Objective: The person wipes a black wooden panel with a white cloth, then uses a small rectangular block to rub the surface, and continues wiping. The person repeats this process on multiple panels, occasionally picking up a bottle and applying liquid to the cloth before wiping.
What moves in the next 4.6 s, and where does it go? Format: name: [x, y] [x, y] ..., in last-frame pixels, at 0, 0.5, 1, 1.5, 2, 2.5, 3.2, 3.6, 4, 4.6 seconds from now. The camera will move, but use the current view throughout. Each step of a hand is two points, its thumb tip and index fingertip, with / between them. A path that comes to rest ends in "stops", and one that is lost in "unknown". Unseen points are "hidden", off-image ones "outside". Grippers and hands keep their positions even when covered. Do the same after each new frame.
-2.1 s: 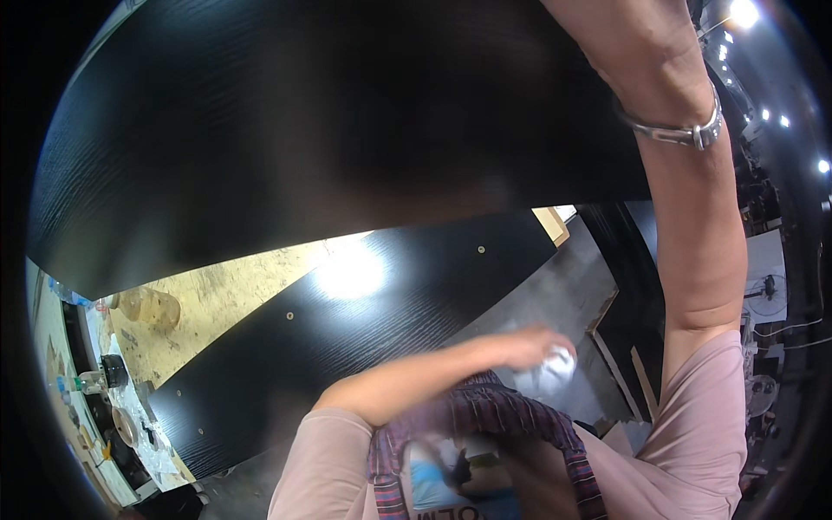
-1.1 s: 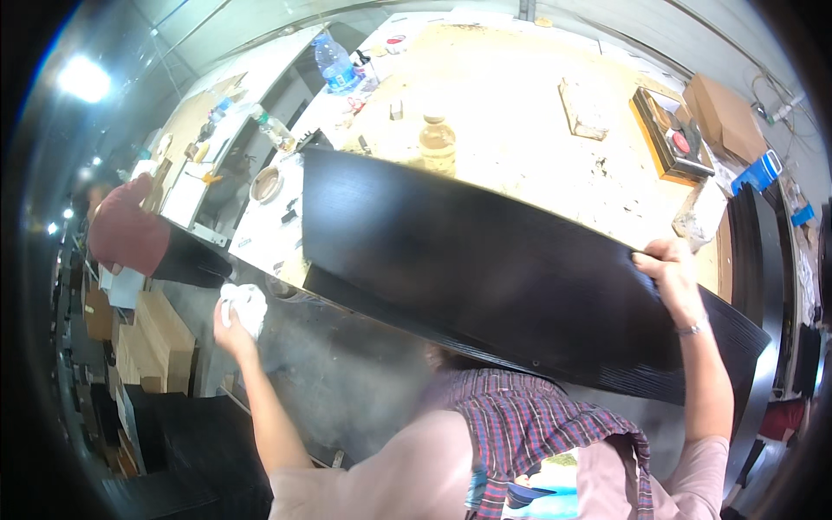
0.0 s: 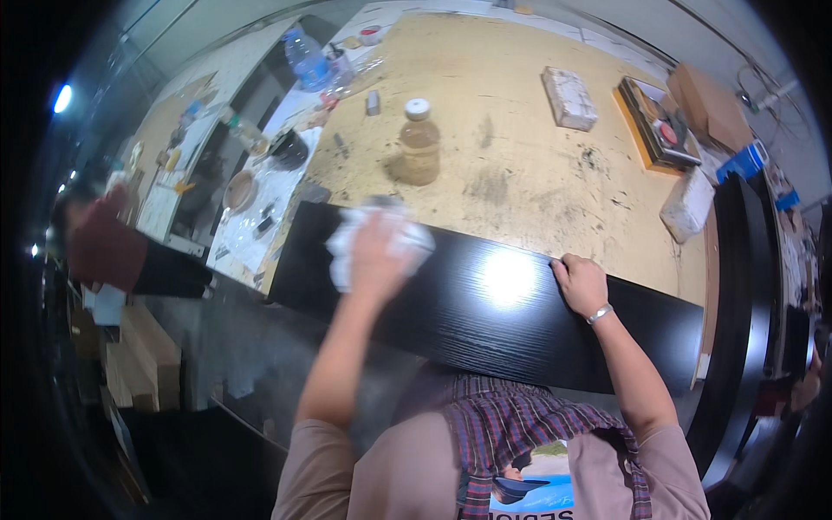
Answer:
white cloth: [377, 244] [467, 280] [480, 294] [673, 333] [652, 320] [591, 371] [658, 341] [621, 309] [558, 338] [555, 309]
left hand: [409, 253]/[402, 224] [492, 296]/[493, 271] [452, 257]/[449, 230] [429, 249]/[428, 223] unknown
right hand: [551, 263]/[565, 272] [552, 259]/[563, 273] [462, 312]/[472, 260] [679, 327]/[683, 321] [643, 306]/[649, 296] [573, 370]/[581, 354] [650, 325]/[656, 319] [630, 308]/[633, 299] [591, 323]/[592, 311] [622, 309]/[620, 310]

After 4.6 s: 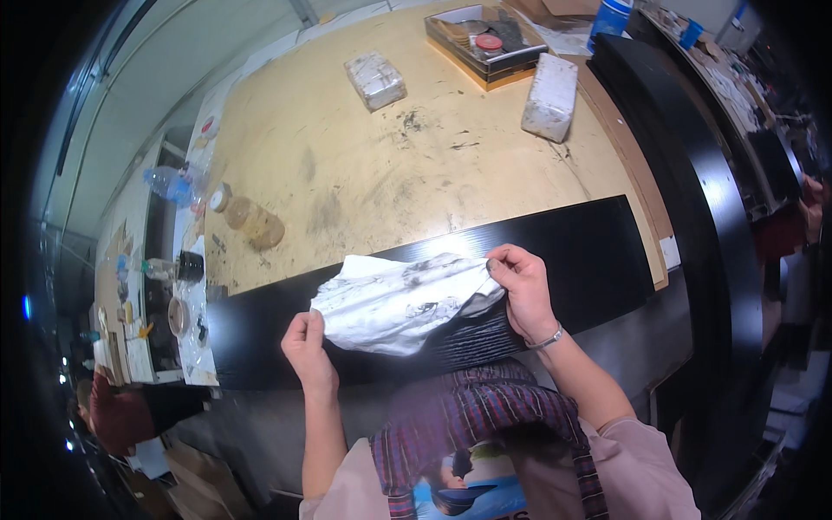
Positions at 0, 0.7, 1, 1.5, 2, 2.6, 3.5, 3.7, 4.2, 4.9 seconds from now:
white cloth: [403, 302] [317, 336] [299, 349] [222, 338] [266, 361] [263, 353] [243, 364] [214, 375] [240, 344] [291, 381]
white-capped bottle of amber liquid: [248, 218] [248, 218] [248, 218] [248, 218] [248, 218] [236, 246] [234, 259] [245, 240] [254, 240] [254, 240]
left hand: [317, 314]/[323, 315] [273, 318]/[270, 314] [288, 338]/[273, 313] [214, 361]/[193, 339] [254, 375]/[256, 358] [243, 342]/[243, 324] [225, 355]/[222, 333] [224, 353]/[211, 334] [276, 313]/[259, 291] [323, 383]/[311, 358]
right hand: [485, 263]/[482, 264] [330, 312]/[336, 306] [286, 308]/[293, 307] [242, 316]/[241, 307] [256, 284]/[258, 278] [243, 255]/[237, 245] [238, 267]/[235, 260] [238, 233]/[242, 223] [341, 247]/[358, 234] [355, 251]/[385, 258]

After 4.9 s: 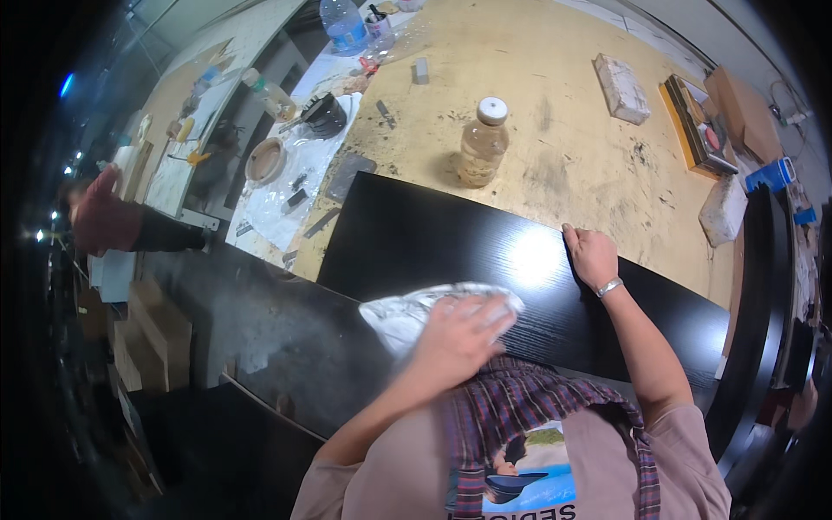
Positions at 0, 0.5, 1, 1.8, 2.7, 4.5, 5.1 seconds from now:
white cloth: [429, 318] [454, 307] [533, 275] [682, 327] [665, 360] [646, 415] [605, 335]
left hand: [471, 338]/[481, 307] [483, 348]/[519, 333] [583, 296]/[599, 260] [693, 361]/[711, 340] [661, 399]/[685, 398] [648, 442]/[658, 448] [596, 349]/[620, 330]
right hand: [564, 227]/[575, 248] [560, 226]/[567, 247] [715, 320]/[722, 325] [715, 333]/[703, 338] [709, 334]/[706, 335] [711, 336]/[708, 346] [716, 335]/[717, 332]

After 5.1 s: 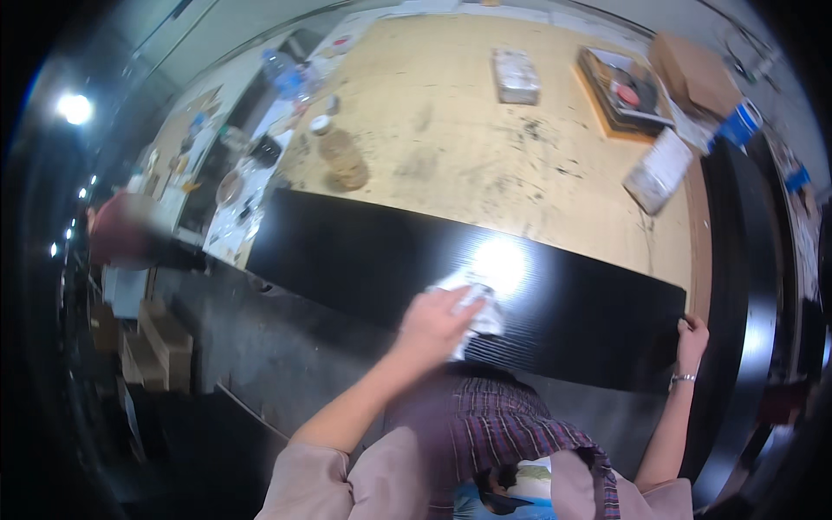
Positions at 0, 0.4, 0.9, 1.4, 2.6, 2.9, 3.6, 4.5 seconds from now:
white cloth: [468, 309] [266, 313] [253, 315] [259, 308] [269, 306] [274, 311] [270, 312] [236, 253]
white-capped bottle of amber liquid: [339, 155] [339, 155] [347, 138] [336, 131] stops
small black and grey rectangular block: hidden [244, 217] [244, 217] [244, 217] [259, 261] [260, 256] [285, 182] [267, 195]
left hand: [463, 326]/[483, 302] [253, 301]/[249, 285] [248, 309]/[245, 297] [256, 310]/[255, 300] [266, 301]/[265, 291] [270, 308]/[270, 298] [266, 308]/[265, 299] [259, 159]/[258, 159]
right hand: [680, 318]/[682, 315] [490, 225]/[503, 194] [356, 150]/[373, 131] [298, 190]/[297, 181] [274, 267]/[258, 254] [275, 255]/[262, 243] [291, 187]/[287, 179] [271, 193]/[271, 195]

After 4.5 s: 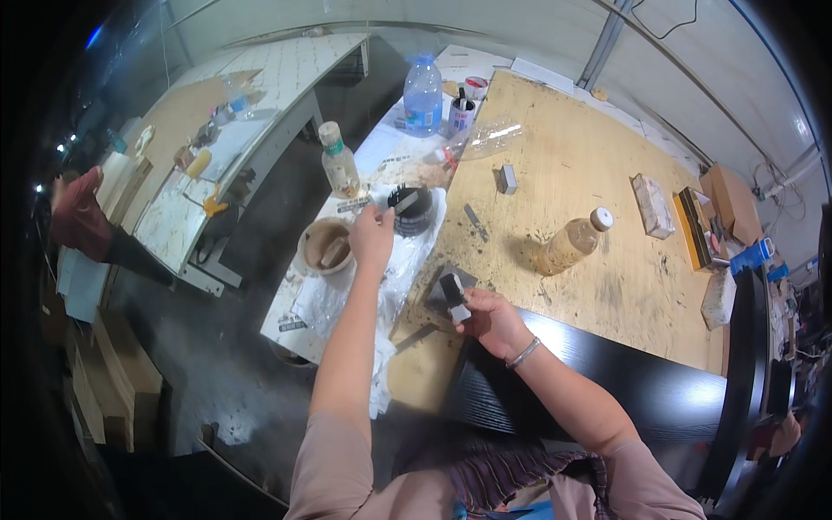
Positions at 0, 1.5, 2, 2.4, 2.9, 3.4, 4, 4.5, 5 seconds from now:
white cloth: [374, 370] [374, 370] [374, 370] [374, 370] [374, 370] [374, 370] [374, 370] [369, 366] [290, 406]
small black and grey rectangular block: [455, 296] [434, 227] [433, 227] [440, 224] [441, 234] [499, 275] [528, 301] [519, 321] [451, 399]
thin metal blade: [404, 203] [394, 214] [392, 219] [421, 248] [413, 219] [403, 203] stops
left hand: [391, 214]/[379, 209] [381, 221]/[382, 223] [382, 227]/[383, 230] [405, 255]/[406, 252] [401, 233]/[401, 233] [393, 211]/[391, 210] [386, 214]/[377, 213] [363, 374]/[348, 344] [276, 419]/[252, 402]
right hand: [466, 296]/[453, 294] [441, 222]/[433, 226] [443, 221]/[435, 226] [449, 221]/[444, 228] [452, 233]/[446, 238] [515, 272]/[506, 277] [540, 299]/[528, 305] [526, 325]/[518, 317] [472, 395]/[463, 390]

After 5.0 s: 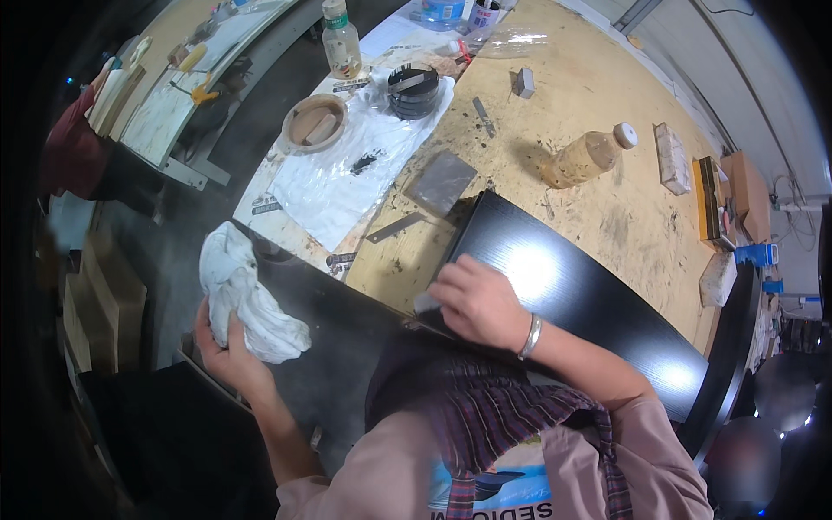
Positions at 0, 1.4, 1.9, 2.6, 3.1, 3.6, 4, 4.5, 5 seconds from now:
white cloth: [247, 296] [459, 263] [431, 319] [466, 248] [459, 208] [403, 321] [382, 325] [373, 319] [375, 312]
small black and grey rectangular block: [428, 302] [536, 170] [535, 173] [529, 173] [529, 173] [531, 171] [501, 191] [556, 227] [558, 236]
left hand: [232, 313]/[210, 294] [464, 227]/[455, 217] [433, 278]/[426, 262] [473, 217]/[468, 200] [462, 188]/[483, 182] [393, 301]/[409, 297] [369, 304]/[380, 288] [364, 298]/[373, 281] [351, 288]/[362, 271]
right hand: [452, 302]/[442, 293] [534, 177]/[540, 176] [531, 180]/[537, 176] [528, 180]/[533, 178] [528, 179]/[533, 178] [528, 178]/[533, 180] [500, 197]/[509, 190] [548, 229]/[556, 228] [553, 245]/[558, 247]

